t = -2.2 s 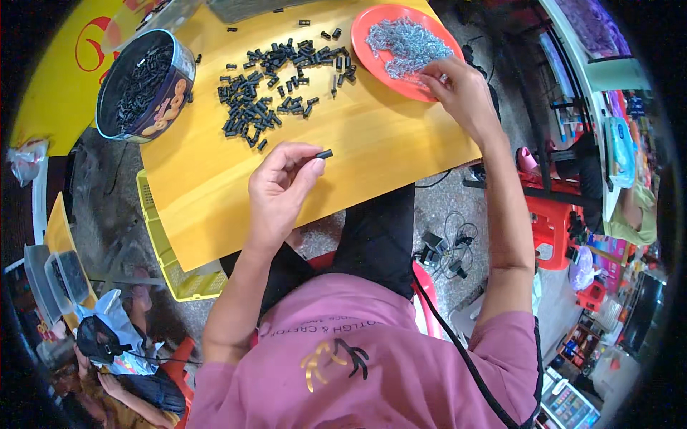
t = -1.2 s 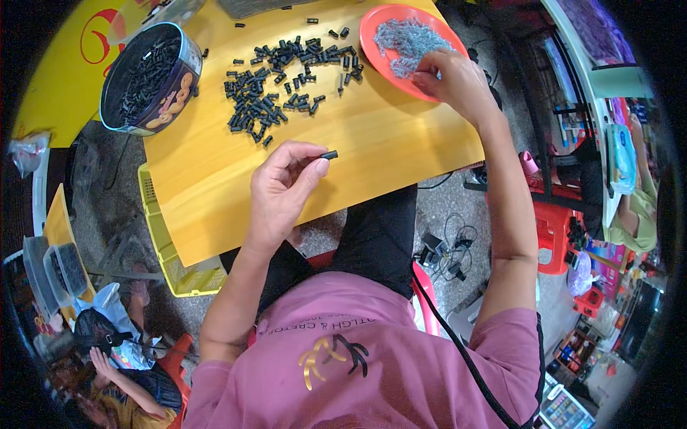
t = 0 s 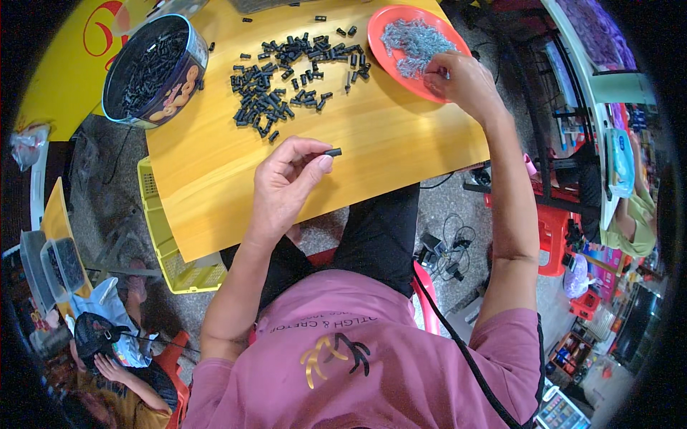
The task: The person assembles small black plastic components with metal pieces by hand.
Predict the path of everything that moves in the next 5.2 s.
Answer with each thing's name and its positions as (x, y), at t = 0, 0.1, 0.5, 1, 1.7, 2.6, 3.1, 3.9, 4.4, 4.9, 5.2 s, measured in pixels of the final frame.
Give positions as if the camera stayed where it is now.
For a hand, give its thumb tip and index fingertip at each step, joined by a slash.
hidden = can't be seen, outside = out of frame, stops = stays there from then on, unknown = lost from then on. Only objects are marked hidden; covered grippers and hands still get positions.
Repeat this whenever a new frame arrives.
black plastic clip piece: (333, 152) (333, 152) (333, 153) (347, 152) (327, 173) (288, 163) (291, 163) (311, 182) (314, 183) (323, 193) (326, 194)
small metal spring: (428, 72) (429, 72) (426, 74) (427, 80) (340, 165) hidden hidden hidden hidden hidden hidden
black plastic clip piece: (326, 95) (326, 95) (326, 95) (326, 95) (326, 95) (328, 95) (327, 110) (333, 164) (319, 182) (326, 196) (329, 198)
left hand: (328, 160)/(327, 150) (328, 160)/(328, 150) (328, 160)/(328, 150) (338, 161)/(338, 148) (318, 186)/(316, 168) (282, 174)/(282, 163) (286, 173)/(288, 162) (305, 196)/(301, 178) (310, 196)/(305, 180) (316, 203)/(312, 191) (318, 203)/(316, 193)
right hand: (433, 78)/(436, 72) (434, 77)/(437, 75) (429, 77)/(433, 72) (439, 85)/(426, 73) (347, 169)/(339, 153) (341, 93)/(339, 83) (334, 118)/(333, 109) (347, 165)/(331, 141) (334, 180)/(330, 162) (342, 195)/(340, 184) (343, 198)/(338, 191)

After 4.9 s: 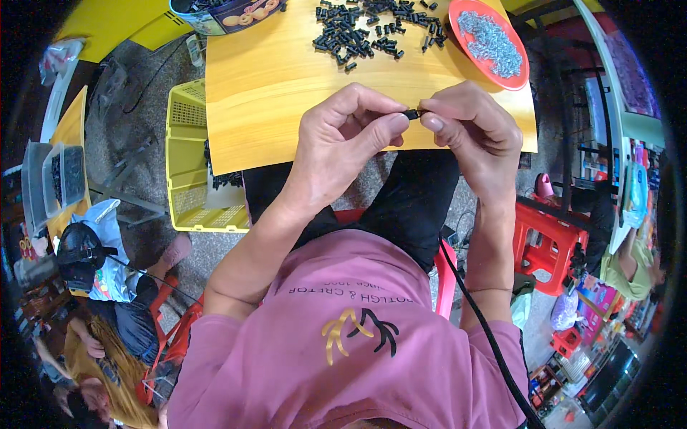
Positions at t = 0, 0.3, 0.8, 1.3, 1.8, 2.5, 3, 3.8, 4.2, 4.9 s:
black plastic clip piece: (409, 115) (410, 117) (407, 108) (407, 120) (419, 127) (373, 113) (384, 144) (402, 162) (411, 159) (423, 148)
black plastic clip piece: (416, 114) (417, 117) (418, 106) (423, 118) (424, 128) (381, 112) (394, 144) (412, 164) (420, 163) (432, 151)
left hand: (401, 121)/(397, 111) (402, 122)/(399, 115) (396, 114)/(394, 105) (407, 128)/(408, 112) (410, 132)/(414, 118) (367, 125)/(367, 110) (376, 155)/(379, 133) (394, 168)/(398, 152) (401, 167)/(404, 153) (421, 148)/(408, 137)
right hand: (429, 119)/(431, 108) (426, 125)/(427, 114) (446, 101)/(411, 120) (442, 108)/(413, 135) (437, 113)/(415, 125) (397, 112)/(387, 114) (396, 152)/(401, 143) (405, 172)/(417, 160) (413, 177)/(427, 167) (429, 140)/(423, 160)

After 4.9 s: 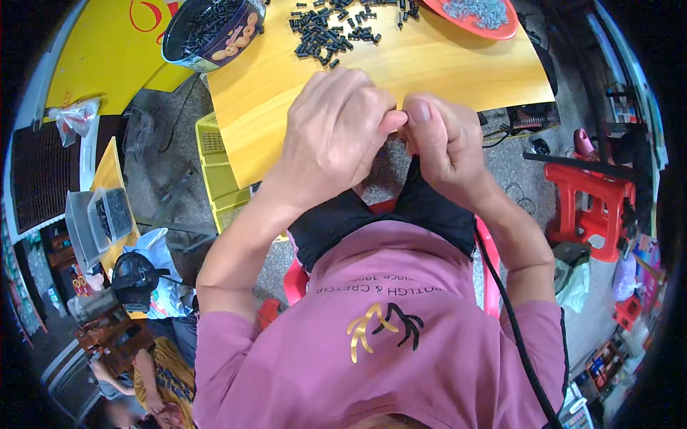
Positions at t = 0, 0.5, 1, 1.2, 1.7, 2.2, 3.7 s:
black plastic clip piece: (401, 119) (408, 110) (413, 108) (415, 112) (411, 110) (411, 107) (400, 115)
black plastic clip piece: (411, 119) (418, 109) (423, 107) (426, 112) (425, 110) (426, 108) (406, 114)
left hand: (399, 119)/(380, 112) (394, 94)/(397, 107) (397, 123)/(400, 102) (399, 126)/(401, 107) (396, 124)/(399, 106) (399, 122)/(400, 99) (386, 129)/(390, 105)
right hand: (403, 109)/(410, 131) (413, 106)/(428, 117) (427, 97)/(428, 116) (428, 101)/(430, 119) (429, 108)/(427, 120) (444, 91)/(399, 106) (421, 89)/(381, 113)

